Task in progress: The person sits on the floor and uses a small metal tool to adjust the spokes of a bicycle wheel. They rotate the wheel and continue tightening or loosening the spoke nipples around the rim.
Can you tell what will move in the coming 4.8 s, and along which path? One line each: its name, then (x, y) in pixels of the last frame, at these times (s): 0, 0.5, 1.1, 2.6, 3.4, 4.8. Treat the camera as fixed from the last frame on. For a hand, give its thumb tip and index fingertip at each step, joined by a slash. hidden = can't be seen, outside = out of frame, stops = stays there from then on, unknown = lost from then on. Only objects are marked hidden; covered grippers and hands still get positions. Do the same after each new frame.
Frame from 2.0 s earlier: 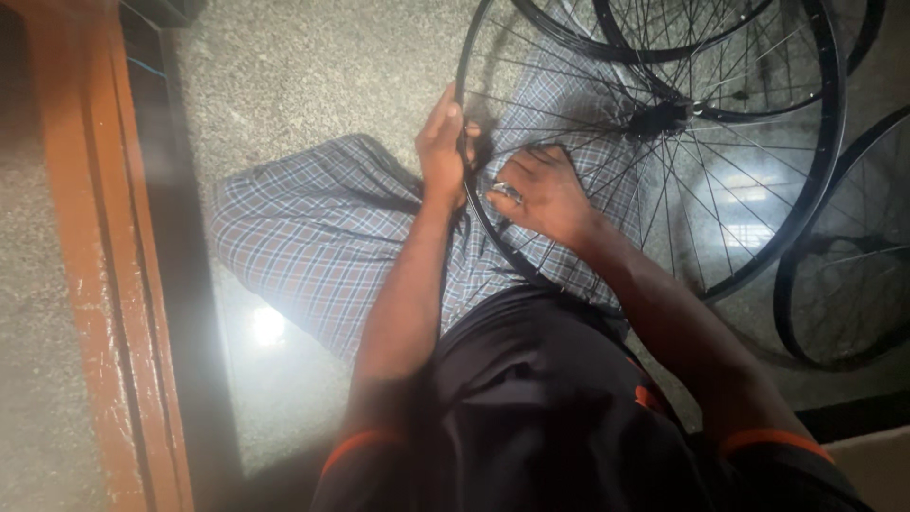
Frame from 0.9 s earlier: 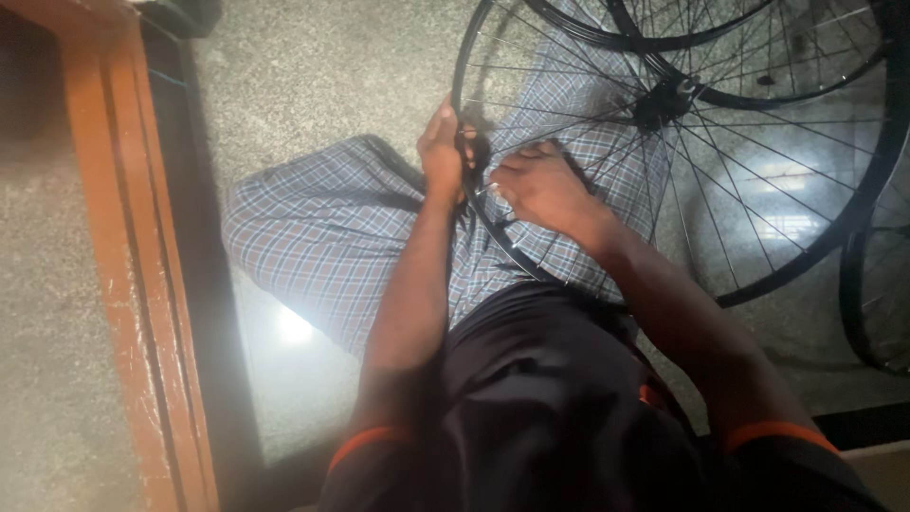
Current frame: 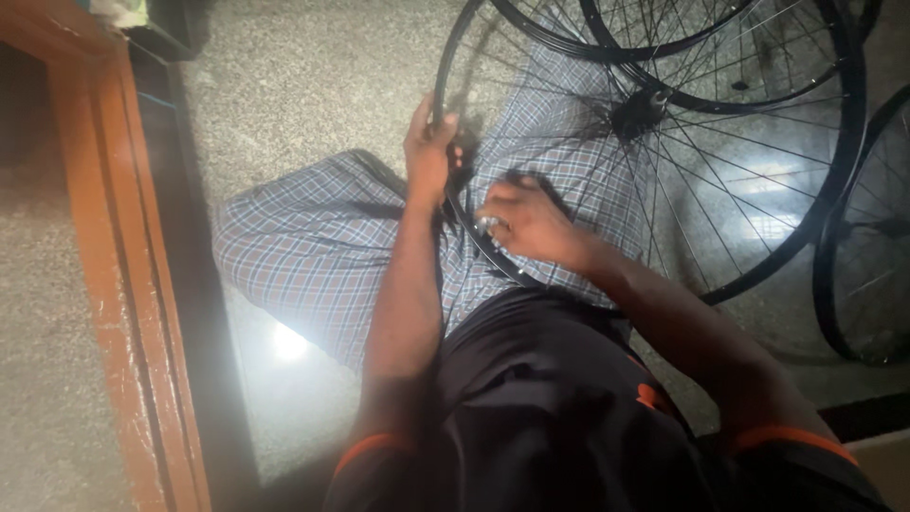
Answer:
black spoked bicycle wheel: (638, 112) (642, 118) (641, 110) (634, 95) stops
small metal spoke wrench: (486, 225) (495, 224) (504, 182) (462, 179) (463, 182) (472, 179)
left hand: (453, 119)/(435, 92) (460, 121)/(447, 94) (463, 123)/(457, 101) (436, 116)/(451, 127) (429, 119)/(442, 128) (432, 117)/(451, 136)
right hand: (494, 231)/(483, 215) (513, 240)/(502, 231) (524, 196)/(519, 188) (472, 180)/(467, 174) (474, 192)/(470, 179) (473, 182)/(483, 173)

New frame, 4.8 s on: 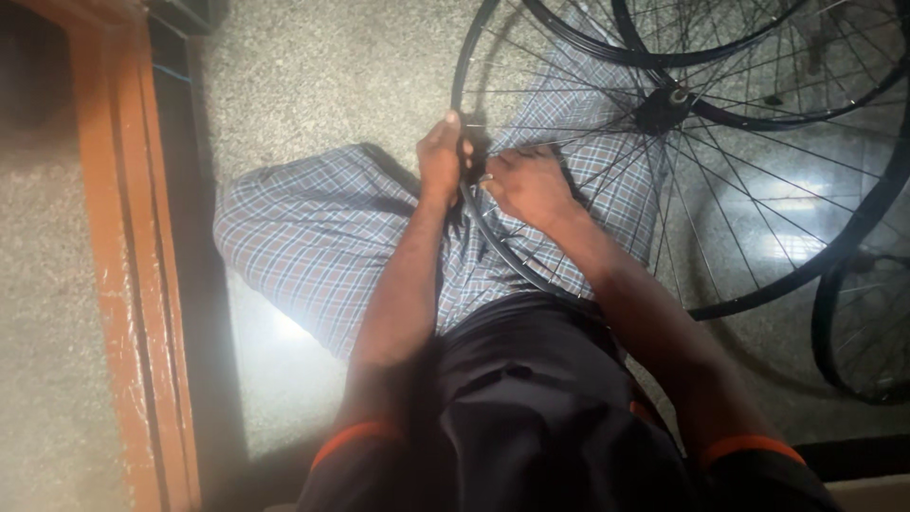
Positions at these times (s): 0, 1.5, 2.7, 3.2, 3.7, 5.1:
small metal spoke wrench: (485, 181) (511, 191) (494, 187) (502, 197) (506, 195) (512, 189)
left hand: (450, 115)/(467, 136) (481, 119)/(462, 87) stops
right hand: (485, 184)/(496, 176) (519, 204)/(515, 197) (501, 207)/(503, 183) (501, 207)/(499, 185) (508, 203)/(505, 184) (514, 209)/(510, 198)

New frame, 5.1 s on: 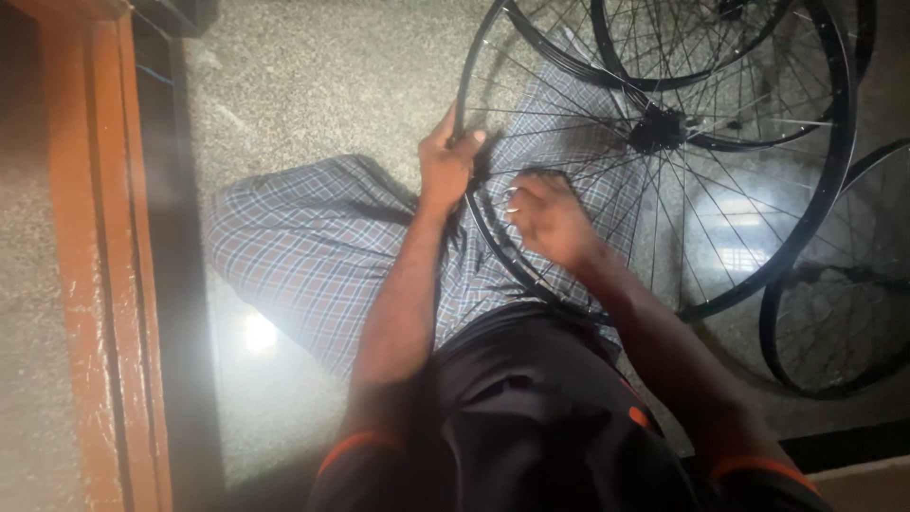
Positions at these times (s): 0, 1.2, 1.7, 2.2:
small metal spoke wrench: (510, 202) (504, 209) (497, 205) (506, 226)
right hand: (513, 222)/(509, 211) (502, 208)/(507, 199) (505, 225)/(496, 216) (511, 241)/(505, 222)

